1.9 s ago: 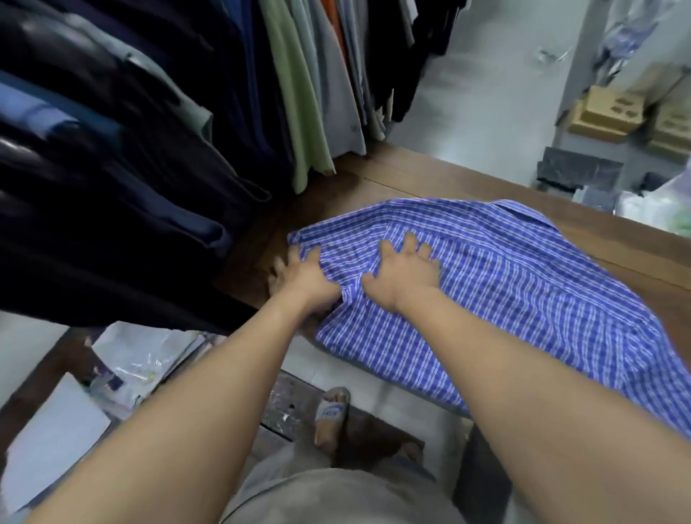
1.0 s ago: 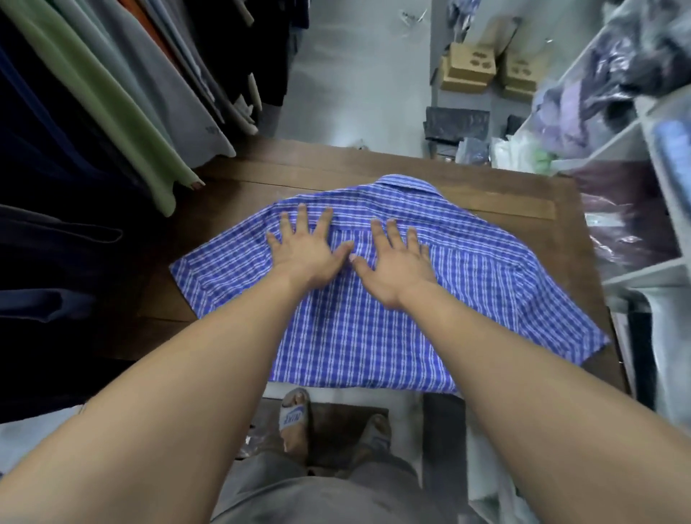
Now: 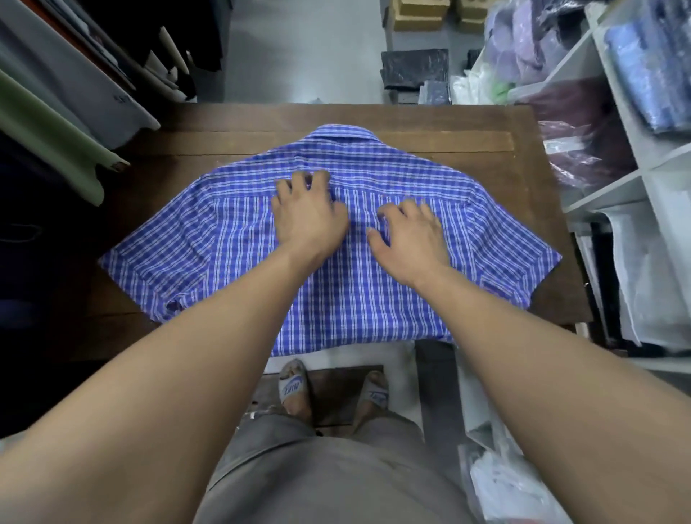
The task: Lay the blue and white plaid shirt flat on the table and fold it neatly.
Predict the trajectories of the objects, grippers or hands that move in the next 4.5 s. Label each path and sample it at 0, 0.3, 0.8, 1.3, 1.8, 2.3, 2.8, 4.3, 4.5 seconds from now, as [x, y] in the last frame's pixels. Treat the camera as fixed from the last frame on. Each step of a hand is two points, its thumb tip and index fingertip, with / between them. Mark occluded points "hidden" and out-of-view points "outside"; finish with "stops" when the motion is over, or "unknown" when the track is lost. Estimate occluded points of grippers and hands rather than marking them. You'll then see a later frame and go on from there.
blue and white plaid shirt: [335, 240] [339, 249] [348, 264] [343, 260] [357, 242] [382, 234] [380, 241] [319, 267] [322, 269]
left hand: [333, 203]/[323, 180] [350, 247]/[343, 234] [312, 311]/[279, 292] [338, 281]/[304, 253] [483, 244]/[476, 223] [496, 251]/[510, 215] [501, 214]/[490, 221] [303, 198]/[329, 198] [341, 174]/[330, 177]
right hand: [371, 227]/[382, 214] [395, 275]/[401, 273] [418, 311]/[431, 283] [444, 302]/[459, 285] [476, 337]/[492, 340] [451, 340]/[472, 335] [474, 343]/[478, 344] [405, 322]/[399, 311] [388, 317]/[379, 295]

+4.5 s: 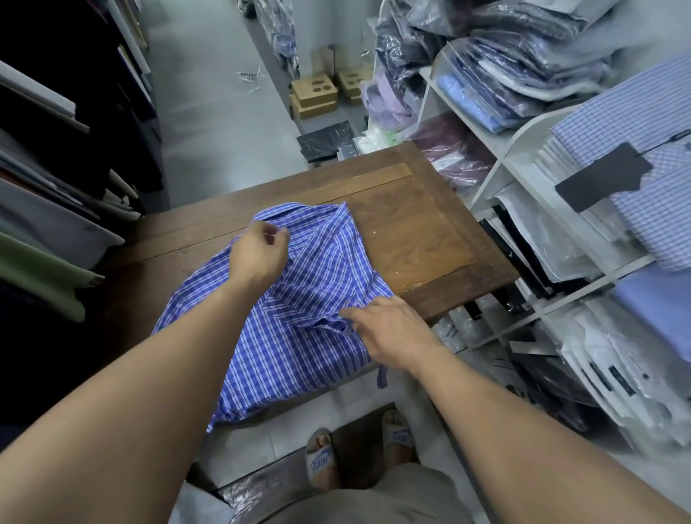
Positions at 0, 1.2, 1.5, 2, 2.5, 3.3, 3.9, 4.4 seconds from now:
blue and white plaid shirt: [289, 305] [320, 293] [314, 294] [285, 284] [293, 293] [294, 293] [291, 293] [286, 304]
left hand: [280, 226]/[274, 233] [337, 198]/[339, 208] [336, 222]/[335, 205] [381, 275]/[354, 239] [406, 294]/[389, 272] [382, 358]/[401, 279] [381, 345]/[389, 281] [390, 341]/[386, 284]
right hand: [356, 324]/[344, 311] [397, 277]/[398, 292] [388, 287]/[395, 283] [405, 301]/[413, 295] [387, 358]/[389, 355] [390, 346]/[390, 335] [400, 352]/[402, 348] [380, 345]/[415, 337]

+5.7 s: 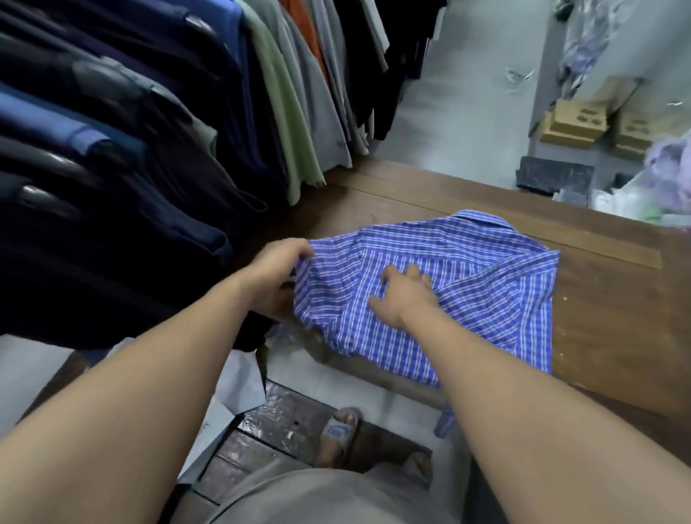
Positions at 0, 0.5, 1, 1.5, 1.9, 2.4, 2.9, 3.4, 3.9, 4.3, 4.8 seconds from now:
blue and white plaid shirt: [443, 297] [457, 316] [467, 322] [459, 322] [466, 321] [475, 317] [473, 312] [480, 314] [483, 316] [481, 317] [470, 319]
left hand: [315, 254]/[322, 260] [437, 290]/[433, 295] [385, 349]/[376, 317] [354, 317]/[354, 316] [357, 372]/[358, 359] [372, 360]/[370, 369] [372, 337]/[350, 353] [384, 328]/[361, 327] [471, 335]/[437, 329] [461, 345]/[448, 356] [459, 306]/[426, 274]
right hand: [373, 297]/[384, 276] [426, 230]/[425, 258] [447, 278]/[440, 256] [443, 275]/[423, 253] [420, 261]/[423, 254] [437, 254]/[435, 243] [440, 269]/[443, 244] [445, 258]/[455, 225] [456, 261]/[453, 241] [478, 273]/[463, 255] [446, 277]/[438, 252]

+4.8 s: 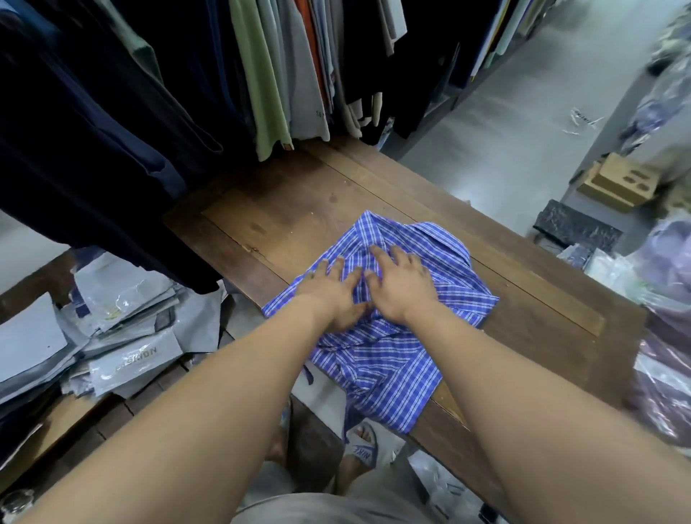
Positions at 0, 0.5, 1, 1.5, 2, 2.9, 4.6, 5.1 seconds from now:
blue and white plaid shirt: [380, 319] [386, 311] [382, 306] [383, 309] [381, 307] [364, 309] [382, 306] [377, 316]
left hand: [370, 301]/[356, 263] [404, 271]/[392, 227] [400, 258]/[393, 221] [399, 259]/[387, 219] [385, 259]/[375, 247] [350, 296]/[359, 281] [300, 346]/[290, 336] [281, 364]/[283, 353]
right hand: [369, 271]/[375, 245] [429, 281]/[454, 262] [419, 289]/[458, 271] [422, 291]/[479, 289] [416, 296]/[429, 298] [371, 361]/[372, 371] [356, 412]/[371, 412] [337, 415]/[358, 416]

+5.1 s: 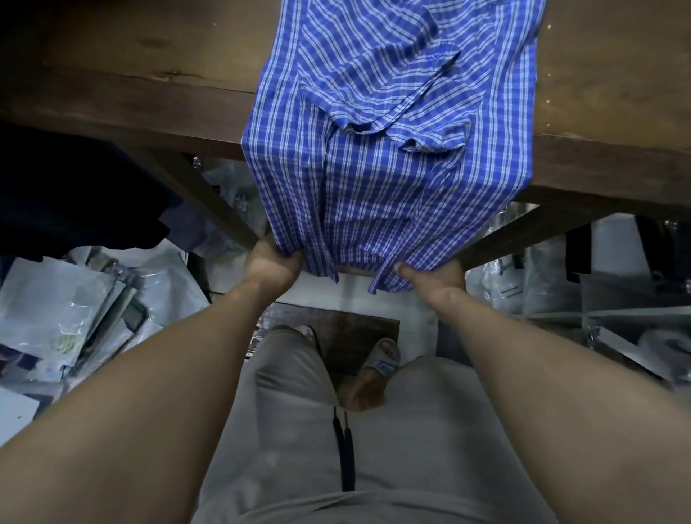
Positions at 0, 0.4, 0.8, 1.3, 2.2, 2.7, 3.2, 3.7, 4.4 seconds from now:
blue and white plaid shirt: [389, 124] [391, 143] [390, 150] [394, 78] [403, 47] [407, 42] [405, 56] [425, 12] [415, 59]
left hand: [305, 250]/[297, 242] [310, 277]/[300, 271] [298, 274]/[287, 256] [300, 121]/[289, 133] outside/[332, 1] outside outside outside outside
right hand: [398, 264]/[418, 256] [389, 291]/[399, 285] [385, 300]/[383, 308] [426, 156]/[427, 170] [515, 63]/[520, 46] [505, 3]/outside outside/[528, 7] outside outside

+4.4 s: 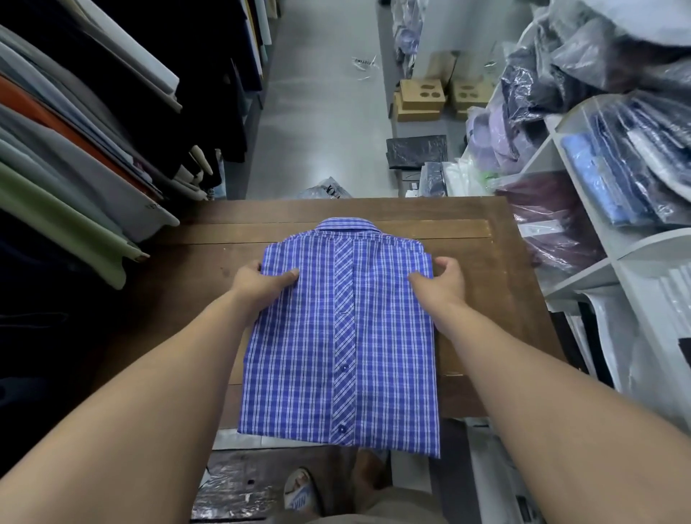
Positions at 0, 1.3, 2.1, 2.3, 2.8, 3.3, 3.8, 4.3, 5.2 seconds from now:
blue and white plaid shirt: [343, 335] [340, 348] [336, 356] [337, 361] [338, 367] [341, 360] [341, 355] [339, 340] [339, 332]
left hand: [301, 272]/[282, 270] [274, 336]/[253, 329] [259, 380]/[249, 379] [277, 401]/[261, 389] [279, 395]/[260, 393] [280, 372]/[264, 373] [279, 324]/[257, 314] [271, 278]/[279, 270] [284, 278]/[279, 269]
right hand: [416, 273]/[436, 260] [415, 375]/[443, 367] [424, 423]/[436, 415] [430, 430]/[435, 421] [440, 434]/[436, 430] [430, 403]/[434, 416] [409, 325]/[430, 322] [397, 299]/[401, 287] [416, 277]/[421, 272]

